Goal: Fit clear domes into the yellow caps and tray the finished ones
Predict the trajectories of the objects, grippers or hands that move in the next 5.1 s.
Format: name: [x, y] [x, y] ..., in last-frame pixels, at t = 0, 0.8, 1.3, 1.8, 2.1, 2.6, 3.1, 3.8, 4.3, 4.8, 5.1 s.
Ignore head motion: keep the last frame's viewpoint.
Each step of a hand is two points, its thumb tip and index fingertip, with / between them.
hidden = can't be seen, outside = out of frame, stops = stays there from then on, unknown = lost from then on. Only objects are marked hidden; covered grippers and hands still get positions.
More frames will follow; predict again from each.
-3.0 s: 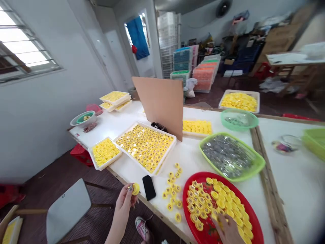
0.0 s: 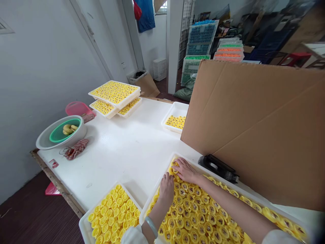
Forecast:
left hand: [172, 184]/[171, 178] [166, 191]/[169, 180] [176, 198]/[174, 181] [178, 199]/[174, 182] [177, 198]/[173, 181] [178, 201]/[172, 181] [184, 199]/[179, 179] [182, 196]/[178, 180] [182, 196]/[179, 180] [183, 196]/[178, 179] [180, 196]/[180, 179]
right hand: [177, 172]/[173, 168] [171, 180]/[170, 175] [174, 172]/[173, 167] [172, 170]/[173, 166] [174, 175]/[173, 170] [177, 169]/[177, 164] unknown

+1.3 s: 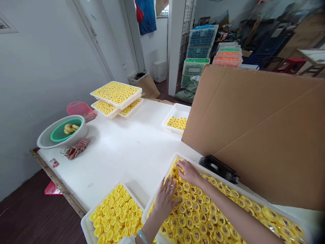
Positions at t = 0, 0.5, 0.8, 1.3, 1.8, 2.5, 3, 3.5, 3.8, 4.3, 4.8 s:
left hand: [178, 197]/[176, 181] [180, 199]/[176, 182] [179, 198]/[175, 181] [180, 200]/[174, 181] [186, 199]/[181, 179] [184, 196]/[180, 180] stops

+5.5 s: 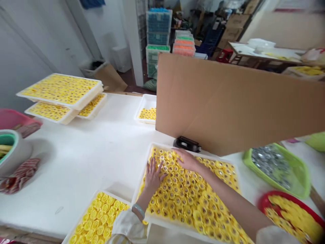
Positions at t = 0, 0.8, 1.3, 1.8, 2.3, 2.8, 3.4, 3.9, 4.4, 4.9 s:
yellow cap with clear dome: hidden hidden hidden [196, 212] [196, 212] [194, 212] [193, 209] [193, 203] [159, 152] hidden
right hand: [178, 159]/[173, 152] [192, 214]/[200, 204] [192, 212]/[201, 207] [193, 212]/[198, 206] [193, 212]/[196, 208] [192, 212]/[193, 208] [190, 208]/[190, 203] [193, 210]/[192, 207] [158, 157]/[158, 154] [156, 159]/[152, 152]

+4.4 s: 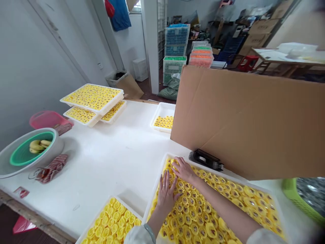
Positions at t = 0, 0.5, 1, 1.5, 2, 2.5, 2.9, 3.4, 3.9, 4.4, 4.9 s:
yellow cap with clear dome: hidden hidden hidden hidden hidden hidden [213, 225] [203, 214] [190, 183] [181, 172] [174, 164]
left hand: [180, 192]/[177, 176] [175, 190]/[173, 176] [178, 184]/[172, 169] [182, 184]/[180, 171] [180, 184]/[181, 171] [179, 183]/[179, 171] [180, 183]/[179, 171] [181, 184]/[180, 171] [182, 184]/[181, 171] [185, 186]/[180, 173] [185, 186]/[181, 172]
right hand: [173, 168]/[172, 165] [170, 171]/[166, 162] [170, 164]/[167, 161] [170, 164]/[168, 159] [207, 233]/[214, 212] [214, 232]/[215, 219] [208, 230]/[209, 222] [207, 218]/[204, 211] [191, 186]/[191, 179] [169, 163]/[168, 158] [173, 161]/[175, 159]

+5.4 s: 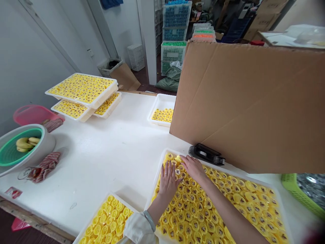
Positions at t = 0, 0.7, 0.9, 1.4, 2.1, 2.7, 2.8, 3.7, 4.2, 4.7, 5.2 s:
left hand: [180, 177]/[175, 163] [180, 178]/[176, 164] [180, 178]/[176, 164] [184, 182]/[181, 168] [183, 182]/[182, 168] [181, 179]/[181, 166] [181, 179]/[181, 166] [181, 178]/[182, 167] [183, 180]/[183, 166] [186, 180]/[182, 164] [184, 181]/[180, 165]
right hand: [182, 162]/[181, 158] [175, 166]/[175, 163] [180, 163]/[179, 159] [173, 163]/[172, 157] [180, 164]/[181, 160] [228, 186]/[223, 177] [245, 208]/[239, 198] [203, 197]/[201, 189] [180, 164]/[178, 159] [188, 165]/[187, 161] [182, 166]/[183, 161]

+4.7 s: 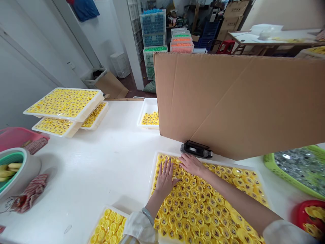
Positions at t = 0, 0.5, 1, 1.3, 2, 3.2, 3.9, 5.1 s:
left hand: [179, 179]/[174, 164] [178, 180]/[173, 165] [178, 179]/[173, 164] [183, 178]/[180, 164] [182, 178]/[181, 166] [189, 182]/[188, 166] stops
right hand: [180, 164]/[179, 160] [175, 165]/[175, 161] [175, 161]/[174, 158] [207, 169]/[200, 165] [184, 163]/[184, 160] [187, 165]/[186, 160] [229, 189]/[231, 187] [185, 164]/[186, 162]

